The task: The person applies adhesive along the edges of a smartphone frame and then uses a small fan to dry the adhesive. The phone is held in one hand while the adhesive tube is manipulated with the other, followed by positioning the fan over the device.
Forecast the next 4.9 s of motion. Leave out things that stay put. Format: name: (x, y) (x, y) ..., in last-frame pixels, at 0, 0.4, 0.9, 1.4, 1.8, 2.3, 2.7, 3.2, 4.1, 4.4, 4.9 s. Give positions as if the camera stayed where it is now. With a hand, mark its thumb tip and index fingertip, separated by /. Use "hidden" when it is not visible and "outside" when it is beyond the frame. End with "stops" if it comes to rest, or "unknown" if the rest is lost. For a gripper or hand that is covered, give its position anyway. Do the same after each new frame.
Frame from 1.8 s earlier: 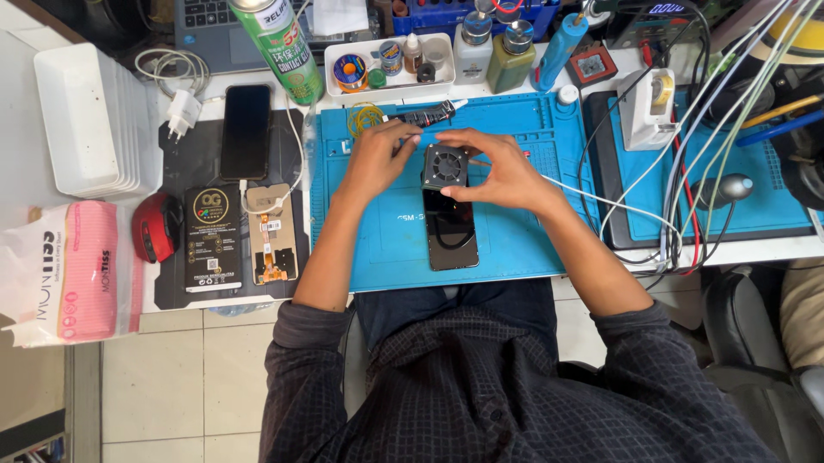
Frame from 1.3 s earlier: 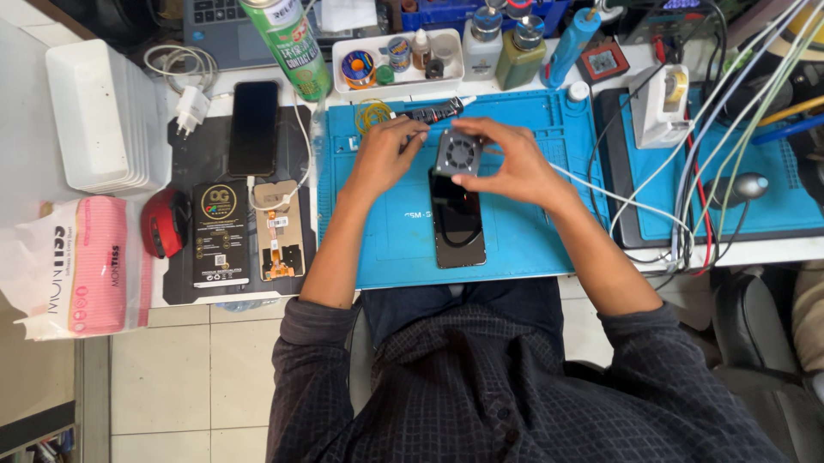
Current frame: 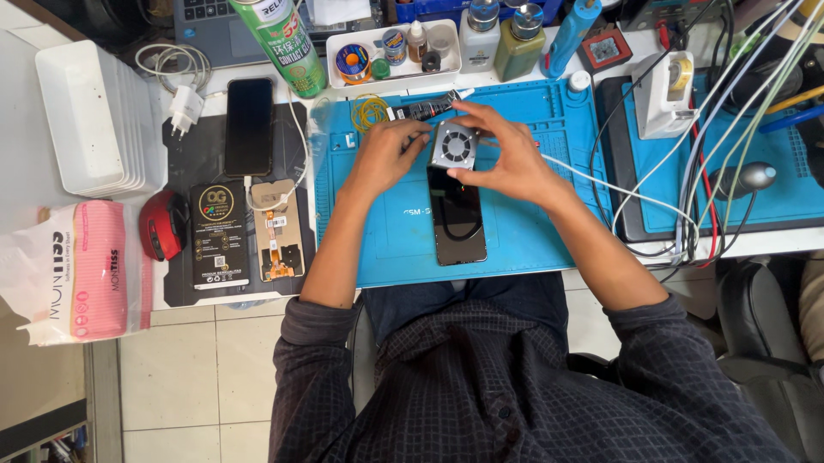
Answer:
small green and grey fan: (453, 147) (458, 143) (454, 148) (451, 158) (477, 132) (477, 202) (452, 190) (454, 190) (468, 132) (466, 136) (458, 151)
right hand: (453, 178)/(453, 101) (455, 173)/(460, 95) (454, 177)/(455, 101) (455, 186)/(449, 111) (476, 162)/(478, 88) (495, 224)/(454, 174) (465, 220)/(439, 163) (471, 214)/(444, 160) (473, 153)/(472, 96) (472, 157)/(471, 100) (462, 178)/(459, 113)

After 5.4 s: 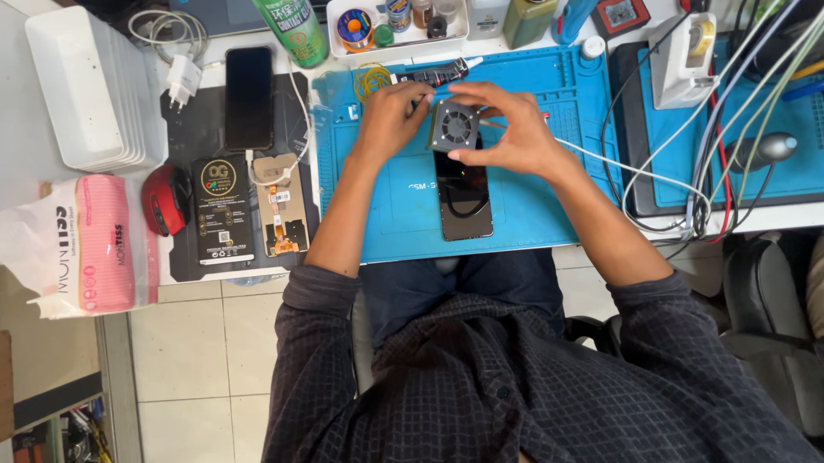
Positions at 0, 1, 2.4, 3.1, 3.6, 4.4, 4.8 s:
small green and grey fan: (455, 127) (453, 132) (478, 206) (463, 112) (450, 171) (482, 115) (461, 116)
right hand: (457, 157)/(452, 87) (454, 158)/(445, 96) (500, 223)/(446, 183) (463, 140)/(464, 73) (465, 195)/(434, 144) (483, 140)/(477, 80) (464, 146)/(467, 66)

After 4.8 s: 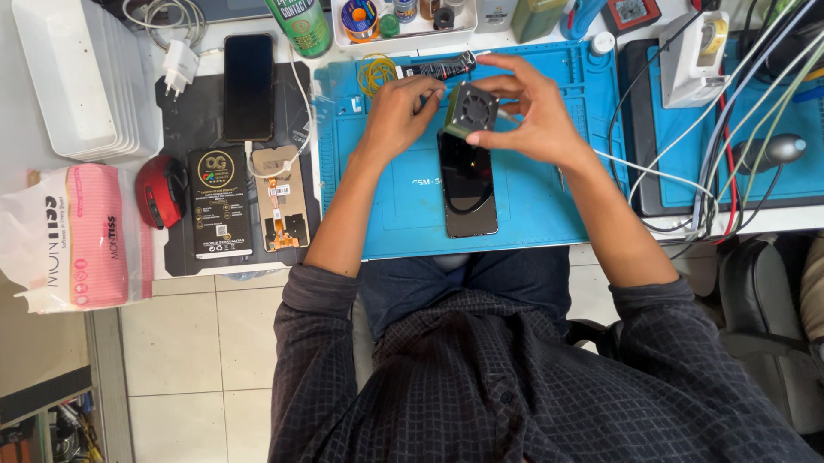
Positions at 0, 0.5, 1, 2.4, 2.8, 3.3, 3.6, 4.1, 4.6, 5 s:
small green and grey fan: (471, 112) (462, 185) (482, 179) (484, 108) (464, 131) (473, 111) (466, 129) (464, 139) (470, 124) (472, 122)
left hand: (439, 96)/(443, 88) (440, 95)/(442, 86) (440, 95)/(442, 87) (440, 98)/(443, 89) (440, 96)/(443, 89) (440, 100)/(445, 92) (440, 99)/(445, 92) (440, 99)/(445, 92) (439, 94)/(441, 89) (418, 49)/(428, 53)
right hand: (472, 143)/(479, 60) (483, 210)/(436, 128) (495, 195)/(450, 139) (481, 137)/(484, 58) (468, 161)/(463, 80) (472, 143)/(477, 62) (470, 158)/(465, 78) (472, 167)/(460, 89) (474, 154)/(468, 80) (477, 152)/(469, 81)

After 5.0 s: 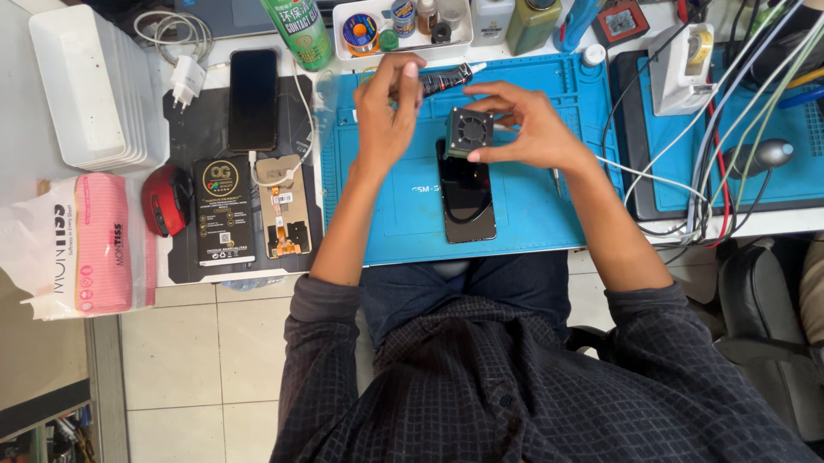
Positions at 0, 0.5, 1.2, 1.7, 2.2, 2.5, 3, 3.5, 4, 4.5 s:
small green and grey fan: (470, 132) (471, 122) (471, 130) (478, 116) (478, 118) (483, 117) (515, 91) (534, 74) (534, 77) (507, 107)
black smartphone with glued edges: (466, 190) (466, 190) (466, 190) (466, 190) (467, 188) (466, 190) (482, 183) (477, 140) (459, 114) (447, 106)
left hand: (418, 63)/(427, 67) (536, 424)/outside (437, 96)/(426, 70) (460, 168)/(420, 112) (471, 196)/(438, 113) (470, 198)/(436, 109) (484, 168)/(472, 133) (473, 121)/(460, 86) (405, 78)/(473, 67) (415, 86)/(455, 76)
right hand: (475, 161)/(466, 93) (473, 148)/(471, 81) (476, 159)/(467, 91) (477, 143)/(476, 75) (481, 143)/(478, 74) (489, 146)/(484, 74) (526, 119)/(528, 40) (536, 101)/(560, 24) (539, 103)/(563, 29) (510, 133)/(521, 63)

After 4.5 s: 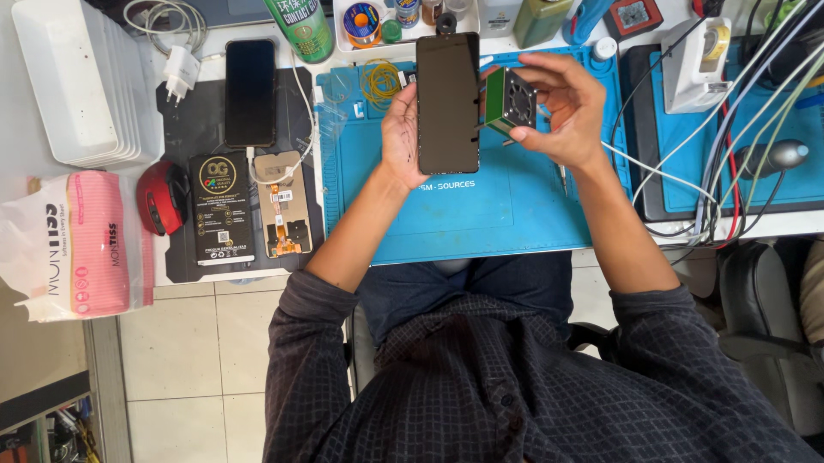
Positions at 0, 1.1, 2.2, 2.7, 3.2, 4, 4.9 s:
small green and grey fan: (510, 103) (507, 88) (541, 56) (492, 122) (530, 69) (498, 123) (493, 133)
black smartphone with glued edges: (448, 104) (461, 118) (466, 123) (430, 97) (475, 132) (456, 104) (460, 115)
left hand: (414, 79)/(456, 70) (436, 98)/(488, 92) (439, 92)/(503, 91) (388, 85)/(449, 65) (460, 104)/(502, 93) (425, 87)/(475, 83) (434, 91)/(472, 85)
right hand: (512, 130)/(525, 57) (503, 121)/(535, 28) (528, 88)/(579, 8) (499, 157)/(504, 53) (528, 102)/(569, 5) (505, 157)/(514, 51) (504, 167)/(498, 80)

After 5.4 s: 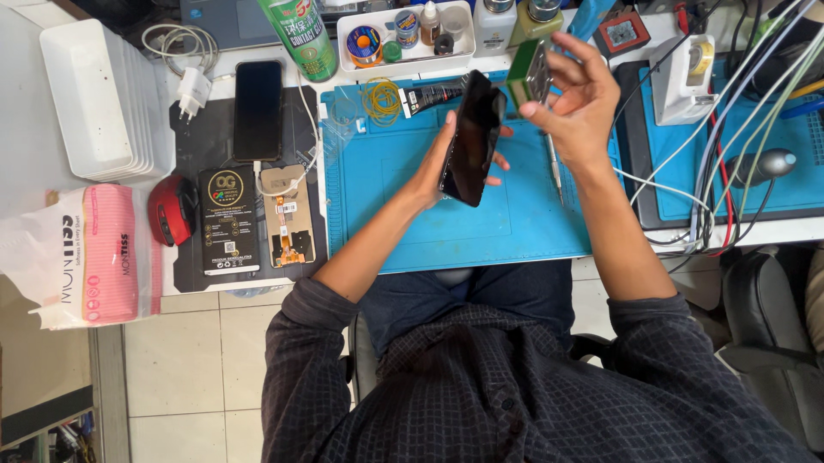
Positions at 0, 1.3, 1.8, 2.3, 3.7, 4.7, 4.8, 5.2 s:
small green and grey fan: (529, 76) (519, 85) (496, 117) (508, 116) (494, 134) (538, 71) (528, 80) (502, 132)
black smartphone with glued edges: (472, 138) (469, 137) (465, 137) (464, 136) (450, 121) (468, 136) (469, 137) (458, 125)
left hand: (450, 112)/(498, 110) (450, 112)/(471, 85) (449, 112)/(467, 82) (447, 111)/(467, 81) (418, 100)/(461, 89) (447, 106)/(501, 103) (451, 106)/(497, 103) (427, 103)/(478, 105)
right hand: (521, 106)/(557, 34) (514, 114)/(546, 42) (500, 141)/(517, 60) (519, 142)/(528, 65) (507, 162)/(496, 82) (525, 97)/(575, 25) (521, 113)/(566, 30) (516, 162)/(511, 73)

